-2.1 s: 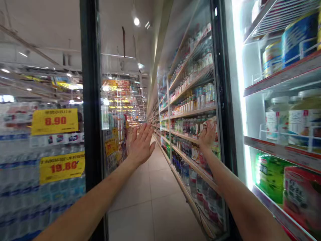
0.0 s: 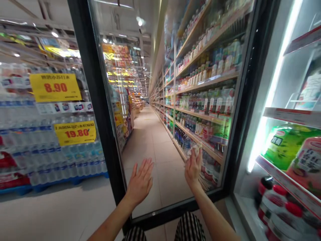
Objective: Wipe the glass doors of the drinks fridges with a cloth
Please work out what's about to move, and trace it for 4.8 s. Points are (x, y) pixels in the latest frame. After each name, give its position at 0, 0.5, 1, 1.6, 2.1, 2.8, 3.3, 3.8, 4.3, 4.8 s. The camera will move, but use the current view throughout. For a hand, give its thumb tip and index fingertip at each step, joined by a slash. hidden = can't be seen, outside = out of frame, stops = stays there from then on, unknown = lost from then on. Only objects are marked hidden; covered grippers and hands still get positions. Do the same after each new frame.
small whitish cloth: (196, 150) (161, 160) (165, 171) (199, 151) (209, 148) (227, 132) (233, 120) (234, 102) (224, 85) (232, 78)
black-framed glass fridge door: (172, 87) (172, 92) (170, 92) (167, 98) (165, 99) (166, 95) (166, 92) (169, 84) (168, 78) (170, 70)
left hand: (151, 176)/(155, 164) (138, 184)/(136, 170) (141, 190)/(141, 175) (163, 181)/(166, 167) (180, 173)/(182, 161) (195, 156)/(199, 145) (197, 141)/(201, 131) (200, 123)/(206, 109) (196, 105)/(201, 89) (187, 95)/(191, 78)
right hand: (187, 161)/(189, 151) (160, 172)/(154, 162) (170, 178)/(162, 170) (195, 163)/(197, 153) (205, 159)/(207, 149) (222, 143)/(224, 134) (228, 129)/(231, 120) (231, 113)/(232, 104) (225, 94)/(222, 85) (226, 87)/(226, 77)

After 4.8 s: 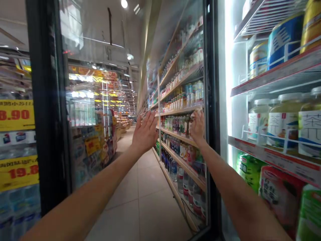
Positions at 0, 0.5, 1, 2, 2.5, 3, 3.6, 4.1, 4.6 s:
small whitish cloth: (197, 114) (198, 109) (171, 104) (120, 115) (98, 108) (107, 131) (128, 180) (120, 162) (104, 135)
black-framed glass fridge door: (138, 110) (138, 108) (142, 108) (142, 102) (146, 107) (143, 121) (146, 122) stops
left hand: (157, 131)/(159, 117) (146, 124)/(146, 108) (133, 123)/(131, 107) (119, 132)/(120, 114) (111, 119)/(112, 111) (116, 149)/(121, 141) (118, 190)/(130, 186) (113, 176)/(126, 168) (111, 157)/(122, 147)
right hand: (194, 120)/(192, 112) (192, 113)/(191, 104) (169, 116)/(164, 106) (119, 133)/(118, 115) (153, 131)/(155, 119) (151, 147)/(151, 134) (151, 154)/(151, 141) (160, 155)/(159, 143) (163, 156)/(163, 144)

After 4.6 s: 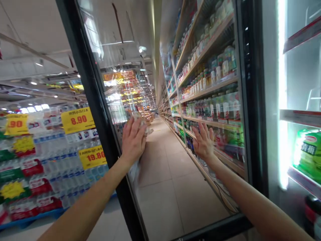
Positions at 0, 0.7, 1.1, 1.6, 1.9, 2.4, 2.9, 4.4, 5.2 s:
small whitish cloth: (139, 123) (160, 120) (165, 119) (170, 141) (158, 130) (162, 159) (146, 123) (191, 126) (202, 130)
black-framed glass fridge door: (172, 107) (169, 108) (168, 103) (169, 105) (170, 106) (173, 106) (174, 105) (175, 105) (167, 101)
left hand: (147, 141)/(155, 133) (164, 138)/(170, 131) (167, 135)/(173, 128) (167, 149)/(174, 143) (161, 146)/(168, 139) (156, 166)/(164, 161) (149, 141)/(157, 132) (191, 138)/(196, 131) (204, 144)/(209, 137)
right hand: (194, 139)/(192, 128) (195, 139)/(193, 128) (195, 138)/(193, 128) (195, 139)/(193, 128) (195, 139)/(192, 128) (194, 139)/(192, 128) (194, 139)/(192, 128) (212, 132)/(216, 120) (219, 133)/(222, 121)

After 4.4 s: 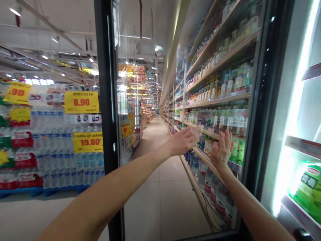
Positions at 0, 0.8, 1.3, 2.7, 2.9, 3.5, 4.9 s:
small whitish cloth: (196, 132) (206, 138) (229, 136) (195, 146) (192, 170) (170, 151) (142, 128)
black-framed glass fridge door: (183, 107) (176, 102) (172, 108) (172, 109) (173, 109) (176, 106) (177, 113)
left hand: (194, 143)/(201, 138) (205, 153)/(211, 147) (228, 151)/(232, 145) (192, 165)/(199, 159) (188, 175)/(195, 170) (167, 162)/(175, 157) (149, 144)/(155, 135)
right hand: (215, 142)/(222, 132) (222, 145)/(228, 134) (243, 155)/(247, 144) (211, 162)/(214, 150) (205, 160)/(208, 148) (188, 153)/(191, 141) (185, 154)/(187, 142)

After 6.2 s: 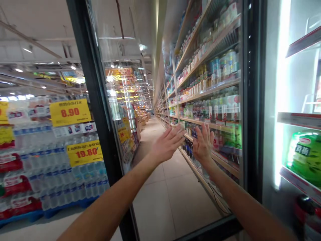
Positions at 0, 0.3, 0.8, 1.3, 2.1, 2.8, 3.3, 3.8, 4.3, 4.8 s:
small whitish cloth: (178, 130) (175, 122) (170, 125) (124, 118) (146, 144) (157, 153) (172, 180) (165, 139) (174, 156) (172, 158)
left hand: (175, 140)/(183, 134) (172, 130)/(178, 124) (170, 136)/(177, 130) (139, 129)/(138, 119) (148, 162)/(155, 153) (157, 174)/(164, 168) (167, 187)/(174, 180) (166, 159)/(173, 152) (171, 168)/(178, 162) (169, 168)/(177, 162)

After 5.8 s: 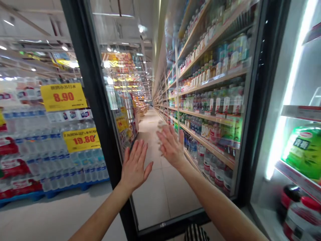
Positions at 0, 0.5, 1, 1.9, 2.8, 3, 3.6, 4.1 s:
small whitish cloth: (164, 131) (200, 135) (191, 141) (178, 150) (209, 140) (189, 150) (209, 146) (188, 161)
left hand: (153, 161)/(148, 144) (155, 159)/(149, 145) (155, 160)/(149, 146) (158, 164)/(152, 150) (163, 168)/(162, 155) (168, 168)/(167, 154) stops
right hand: (165, 143)/(160, 132) (190, 146)/(190, 134) (186, 151)/(187, 140) (182, 160)/(175, 153) (200, 155)/(202, 144) (191, 160)/(185, 152) (202, 157)/(205, 146) (191, 169)/(186, 160)

